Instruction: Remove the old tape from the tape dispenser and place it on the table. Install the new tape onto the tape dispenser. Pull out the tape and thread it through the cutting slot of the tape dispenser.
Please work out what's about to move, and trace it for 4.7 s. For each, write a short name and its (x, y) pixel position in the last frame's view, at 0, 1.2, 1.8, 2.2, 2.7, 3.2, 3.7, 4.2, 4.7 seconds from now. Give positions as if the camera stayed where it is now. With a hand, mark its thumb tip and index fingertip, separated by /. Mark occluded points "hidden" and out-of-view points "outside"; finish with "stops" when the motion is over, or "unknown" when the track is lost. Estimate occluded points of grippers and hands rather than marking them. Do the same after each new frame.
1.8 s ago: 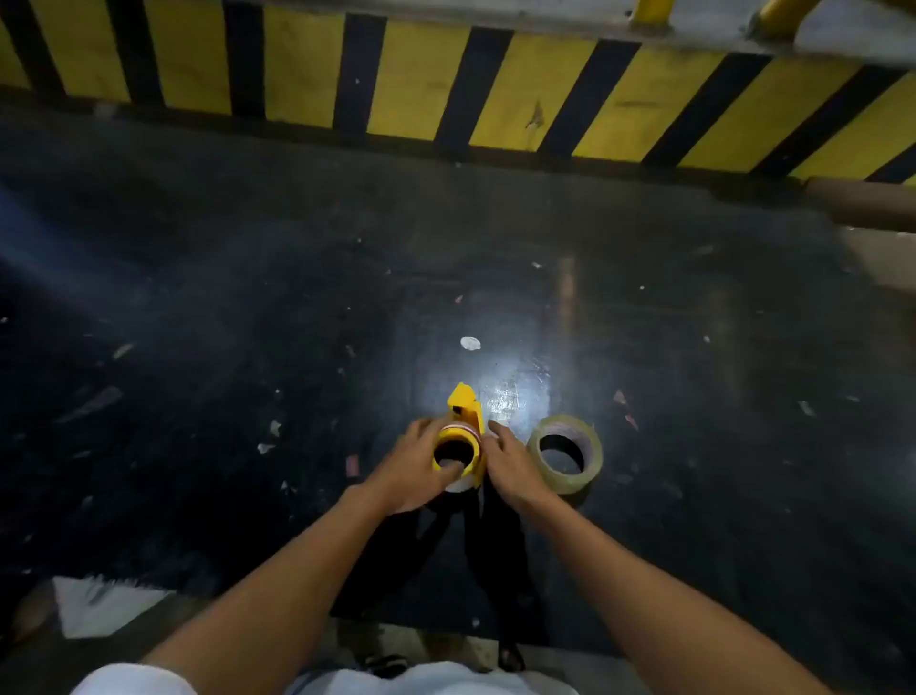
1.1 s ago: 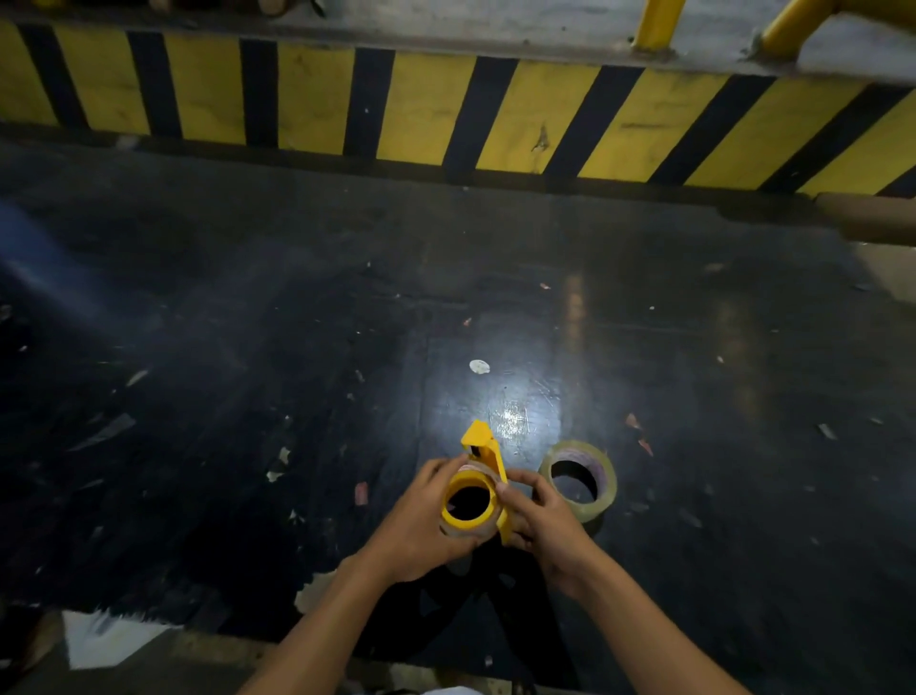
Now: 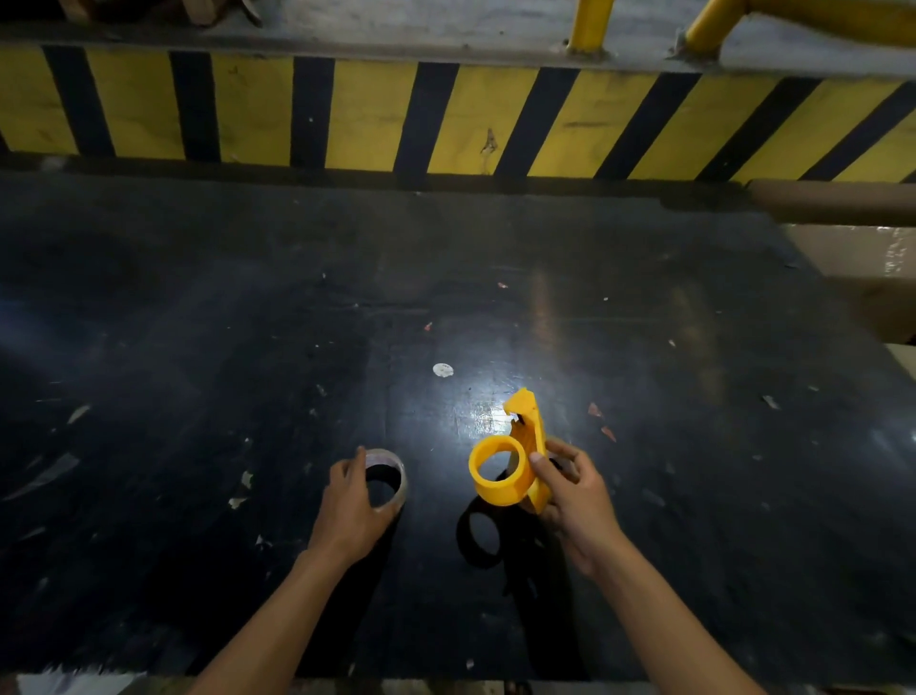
yellow tape dispenser: (517, 454) (636, 477) (572, 445) (576, 427) (549, 422) (541, 419) (570, 398) (535, 394) (535, 402)
full clear tape roll: hidden (543, 466) (533, 455) (537, 432) (521, 435) (517, 436) (549, 410) (535, 415) (538, 428)
left hand: (401, 498)/(356, 449) (575, 487)/(552, 418) (558, 453)/(528, 401) (556, 480)/(534, 379) (559, 454)/(533, 383) (540, 429)/(502, 385) (514, 401)/(489, 330) (540, 434)/(511, 351) (561, 442)/(518, 347)
right hand: (531, 456)/(539, 442) (647, 474)/(656, 454) (572, 456)/(584, 431) (577, 430)/(591, 406) (555, 440)/(562, 413) (552, 435)/(559, 407) (577, 414)/(579, 386) (548, 431)/(536, 399) (549, 425)/(539, 396)

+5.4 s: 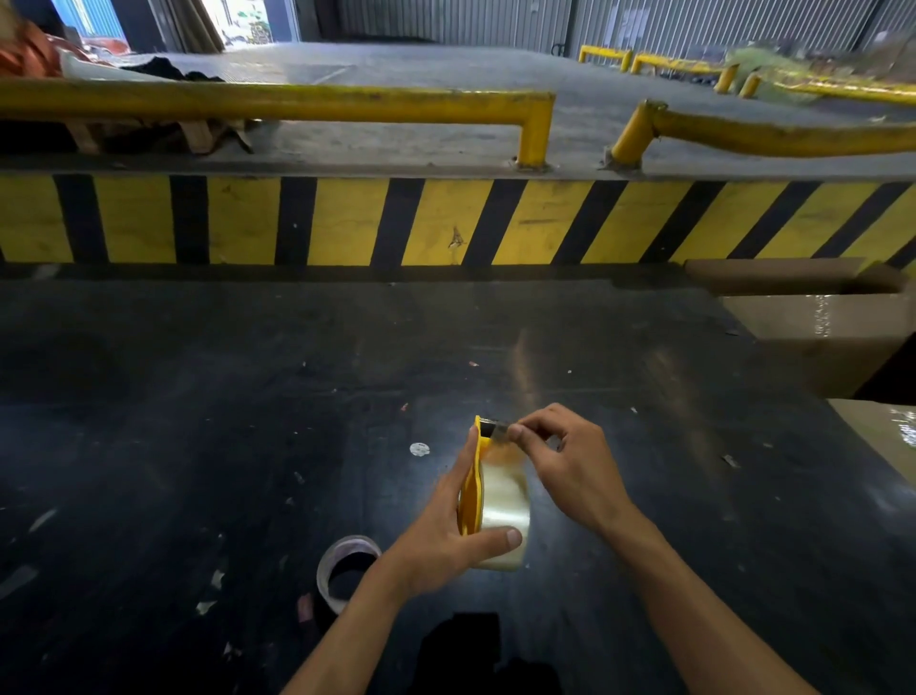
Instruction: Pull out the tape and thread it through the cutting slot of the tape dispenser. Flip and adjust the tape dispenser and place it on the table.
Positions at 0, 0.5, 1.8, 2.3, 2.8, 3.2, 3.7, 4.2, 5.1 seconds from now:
yellow tape dispenser: (487, 487) (500, 501) (504, 516) (492, 470) (503, 470) (497, 466) (476, 477) (496, 514) (489, 493)
full clear tape roll: (501, 513) (507, 530) (501, 549) (477, 497) (488, 491) (483, 491) hidden hidden (466, 496)
left hand: (523, 533)/(478, 422) (528, 559)/(490, 443) (517, 581)/(489, 459) (477, 508)/(445, 432) (479, 473)/(478, 419) (505, 457)/(480, 401) (462, 482)/(461, 418) (481, 513)/(491, 447) (486, 498)/(445, 426)
right hand: (511, 427)/(510, 437) (540, 419)/(535, 443) (546, 406)/(513, 430) (516, 485)/(497, 461) (496, 496)/(522, 453) (477, 505)/(508, 469) (535, 424)/(526, 416) (515, 426)/(514, 437) (500, 475)/(494, 429)

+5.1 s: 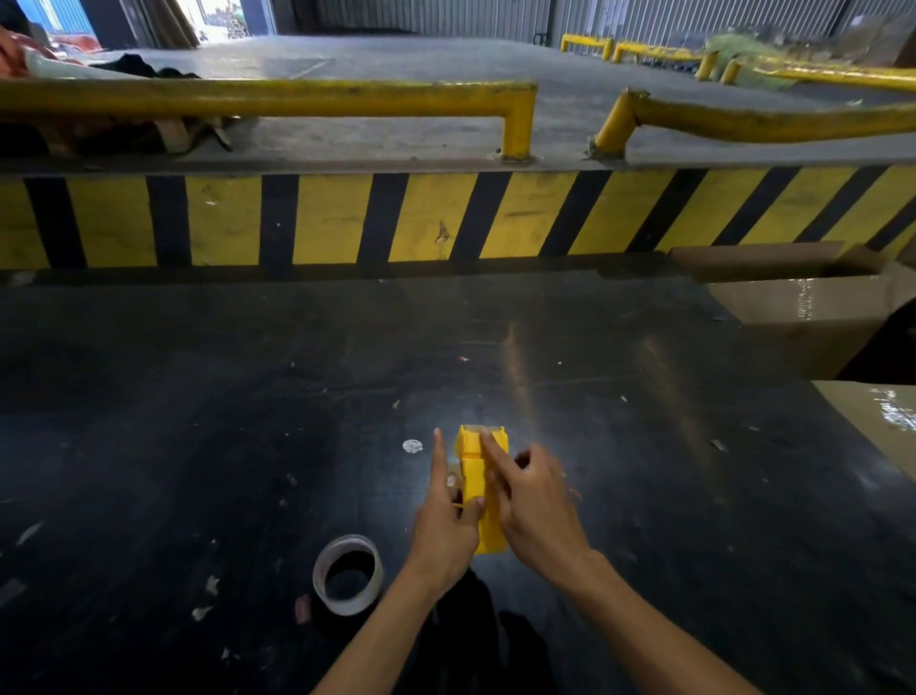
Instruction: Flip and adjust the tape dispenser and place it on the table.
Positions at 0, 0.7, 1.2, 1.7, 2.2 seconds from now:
yellow tape dispenser: (482, 487) (502, 467) (501, 515) (488, 542) (488, 539)
full clear tape roll: (459, 492) (475, 492) (488, 535) (478, 559) (476, 558)
left hand: (480, 493)/(436, 422) (507, 514)/(469, 426) (495, 582)/(483, 482) (489, 602)/(472, 524) (452, 535)/(441, 509)
right hand: (492, 470)/(485, 424) (490, 481)/(508, 424) (509, 513)/(513, 471) (491, 532)/(490, 494) (485, 518)/(497, 498)

